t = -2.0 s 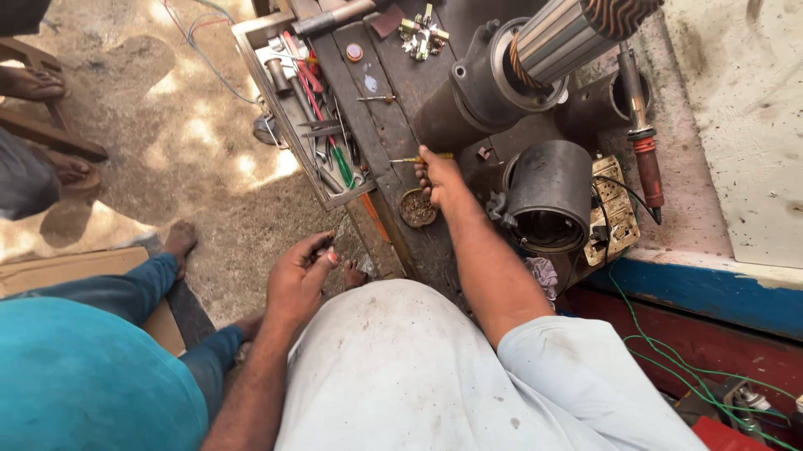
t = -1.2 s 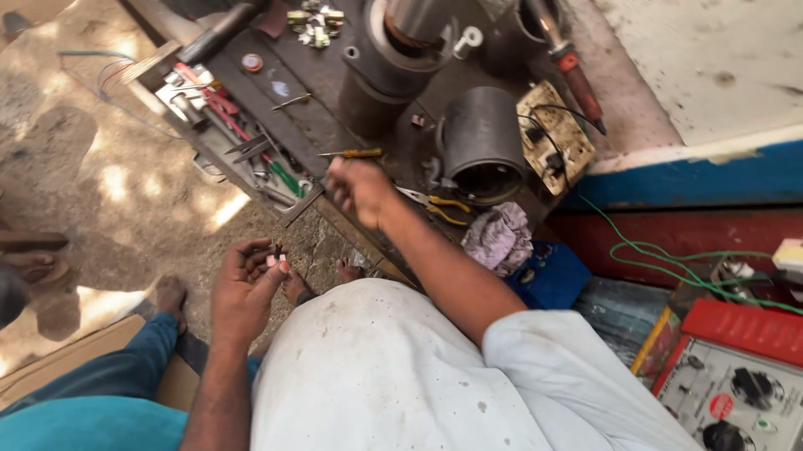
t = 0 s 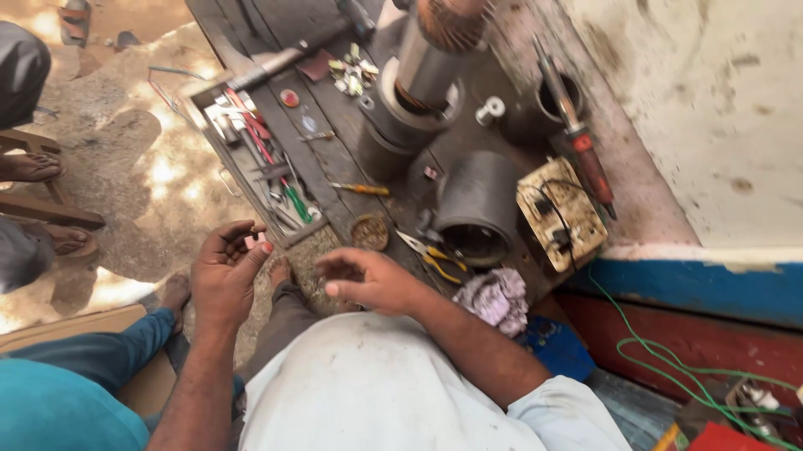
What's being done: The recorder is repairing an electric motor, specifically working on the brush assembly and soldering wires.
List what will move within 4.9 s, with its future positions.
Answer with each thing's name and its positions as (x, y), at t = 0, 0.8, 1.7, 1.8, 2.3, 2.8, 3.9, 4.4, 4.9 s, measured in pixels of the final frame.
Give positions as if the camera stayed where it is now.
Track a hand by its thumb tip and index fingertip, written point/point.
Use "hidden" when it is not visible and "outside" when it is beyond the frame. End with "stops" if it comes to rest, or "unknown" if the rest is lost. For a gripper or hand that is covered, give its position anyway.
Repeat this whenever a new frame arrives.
carbon brush with copper lead: (256, 241) (104, 111) (161, 119) (195, 160) (356, 330) (437, 387) (457, 351) (446, 349) (444, 367)
round metal brush holder plate: (353, 71) (344, 67) (285, 183) (295, 199) (389, 315) (449, 346) (502, 293) (485, 292) (476, 333)
left hand: (266, 247)/(253, 225) (112, 114)/(104, 96) (146, 127)/(175, 103) (177, 169)/(202, 142) (348, 339)/(358, 294) (453, 412)/(470, 349) (468, 375)/(471, 318) (454, 366)/(452, 316) (449, 381)/(452, 340)
right hand: (329, 289)/(318, 267) (314, 65)/(335, 44) (274, 180)/(269, 158) (296, 206)/(288, 186) (422, 355)/(414, 306) (474, 372)/(465, 359) (537, 338)/(531, 321) (510, 332)/(512, 317) (494, 375)/(499, 362)

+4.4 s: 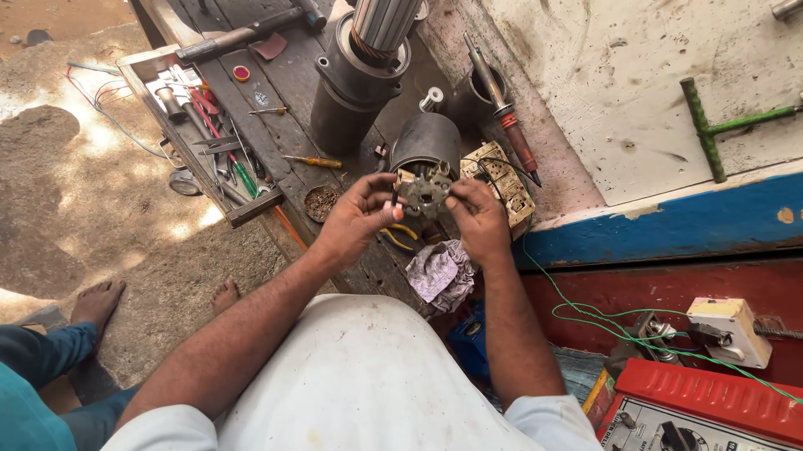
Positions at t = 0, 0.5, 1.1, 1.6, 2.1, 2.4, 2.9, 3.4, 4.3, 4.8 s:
carbon brush with copper lead: (391, 204) (391, 248) (395, 206) (397, 190) (388, 208) (383, 218) (376, 232) (380, 232) (408, 238) (412, 239)
round metal brush holder plate: (425, 194) (421, 246) (423, 203) (434, 189) (431, 185) (432, 186) (441, 182) (441, 183) stops
left hand: (399, 212)/(395, 180) (397, 255)/(398, 227) (400, 214)/(400, 188) (400, 199)/(402, 171) (378, 244)/(379, 241) (383, 247)/(387, 242) (380, 243)/(384, 239) (378, 238)/(387, 238) (404, 237)/(413, 236) (407, 236)/(416, 235)
right hand: (447, 201)/(448, 192) (438, 256)/(441, 248) (447, 211)/(448, 202) (459, 194)/(461, 185) (457, 189)/(459, 179) (459, 188)/(459, 178) (466, 186)/(463, 176) stops

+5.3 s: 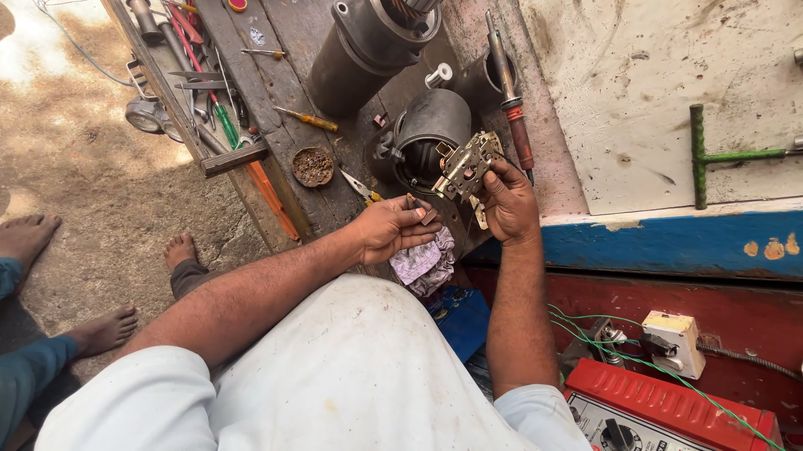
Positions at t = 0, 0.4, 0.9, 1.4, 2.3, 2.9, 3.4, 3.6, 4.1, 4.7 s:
carbon brush with copper lead: (425, 213) (424, 210) (364, 169) (305, 129) (281, 119) (175, 32) (169, 14) (167, 8) outside outside
round metal brush holder plate: (468, 167) (471, 164) (567, 95) (442, 30) (407, 56) hidden hidden hidden hidden hidden
thin metal applicator strip: (263, 51) (263, 51) (263, 51) (263, 51) (263, 51) (263, 51) (249, 56) (256, 29) (245, 3) (254, 16)
left hand: (420, 208)/(429, 209) (420, 207)/(427, 209) (313, 180)/(316, 178) (296, 127)/(299, 128) (286, 123)/(293, 121) (180, 36)/(183, 36) (155, 7)/(171, 21) outside/(170, 16) outside outside
right hand: (490, 174)/(487, 162) (491, 174)/(490, 162) (580, 121)/(584, 104) (456, 34)/(455, 32) (495, 62)/(486, 59) (265, 48)/(263, 39) (254, 41)/(250, 28) (245, 10)/(246, 5) outside outside/(252, 4)

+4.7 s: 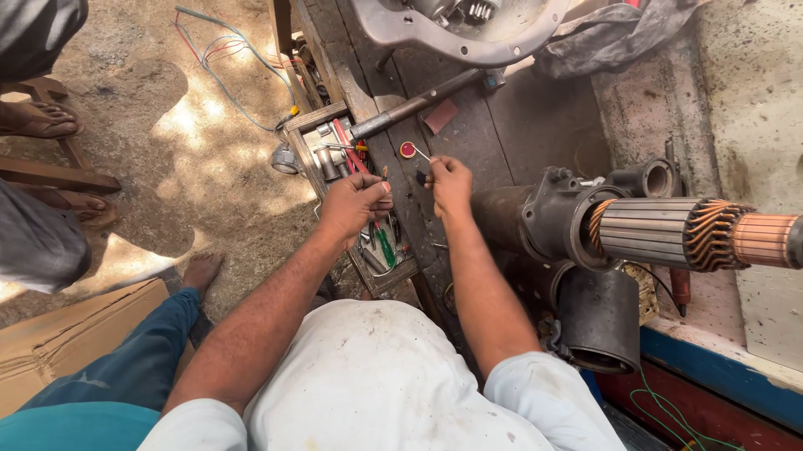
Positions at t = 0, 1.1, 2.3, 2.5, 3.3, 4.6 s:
carbon brush with copper lead: (384, 177) (411, 170) (386, 170) (381, 173) (385, 175) (394, 173)
thin metal applicator strip: (425, 155) (430, 175) (431, 160) (425, 153) (426, 170) (419, 176)
left hand: (386, 185)/(386, 187) (409, 181)/(409, 181) (387, 185)/(380, 170) (383, 191)/(380, 170) (388, 189)/(390, 185) (394, 191)/(394, 188)
right hand: (433, 157)/(430, 161) (442, 181)/(441, 177) (439, 164)/(442, 160) (427, 157)/(431, 151) (440, 175)/(437, 171) (432, 180)/(431, 176)

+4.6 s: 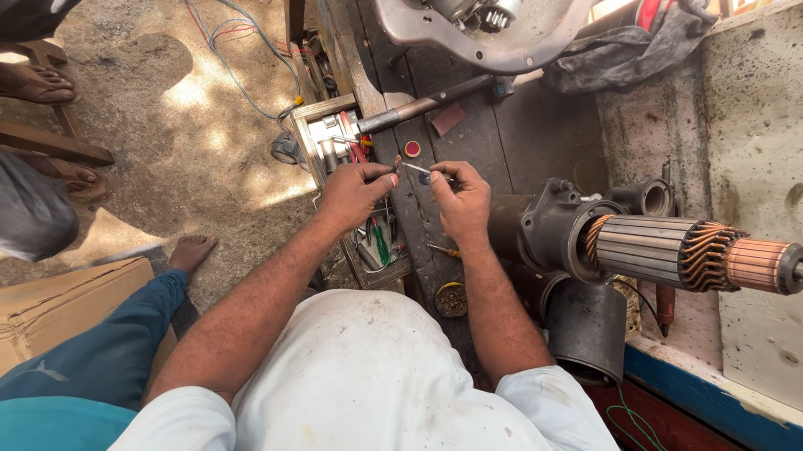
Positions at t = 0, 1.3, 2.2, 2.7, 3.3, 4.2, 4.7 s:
carbon brush with copper lead: (397, 164) (393, 160) (395, 163) (388, 163) (386, 164) (382, 167) (365, 206)
thin metal applicator strip: (420, 169) (415, 170) (414, 172) (416, 173) (409, 173) (437, 149) (468, 143)
left hand: (395, 181)/(395, 179) (389, 176)/(387, 171) (392, 180)/(393, 178) (384, 179)/(384, 177) (382, 181)/(384, 179) (380, 179)/(382, 174) (356, 216)/(355, 202)
right hand: (434, 174)/(434, 170) (428, 175)/(428, 171) (423, 176)/(422, 172) (429, 180)/(427, 175) (419, 180)/(419, 175) (451, 166)/(448, 158) (461, 152)/(471, 153)

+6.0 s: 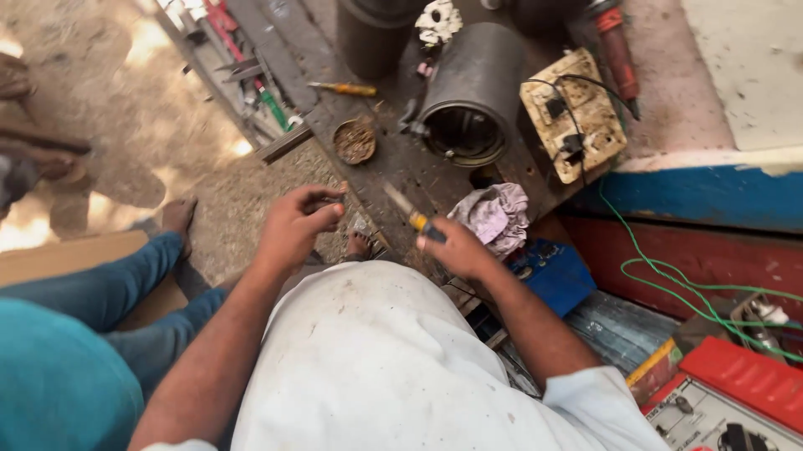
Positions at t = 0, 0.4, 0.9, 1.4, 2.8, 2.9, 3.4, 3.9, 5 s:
carbon brush with copper lead: (343, 192) (363, 196) (376, 199) hidden (209, 135) (207, 137) (284, 144) (337, 184) (350, 188)
yellow-handled needle-nose pliers: (419, 222) (405, 233) (413, 234) (379, 191) (276, 171) (277, 169) (321, 192) (356, 241) (365, 244)
red-handled soldering iron: (609, 18) (609, 18) (609, 18) (609, 18) (599, 2) (612, 11) (561, 239) (456, 283) (442, 272)
left hand: (338, 208)/(340, 196) (358, 216)/(359, 206) (368, 214)/(368, 209) (380, 229)/(382, 207) (296, 184)/(298, 176) (296, 182)/(298, 173) (335, 213)/(339, 206) (360, 265)/(367, 260) (367, 270)/(371, 268)
right hand: (419, 245)/(427, 240) (410, 262)/(407, 251) (414, 258)/(425, 260) (373, 224)/(395, 198) (624, 13)/(610, 10) (636, 25)/(619, 24) (595, 256)/(566, 236) (483, 291)/(460, 284) (468, 278)/(447, 275)

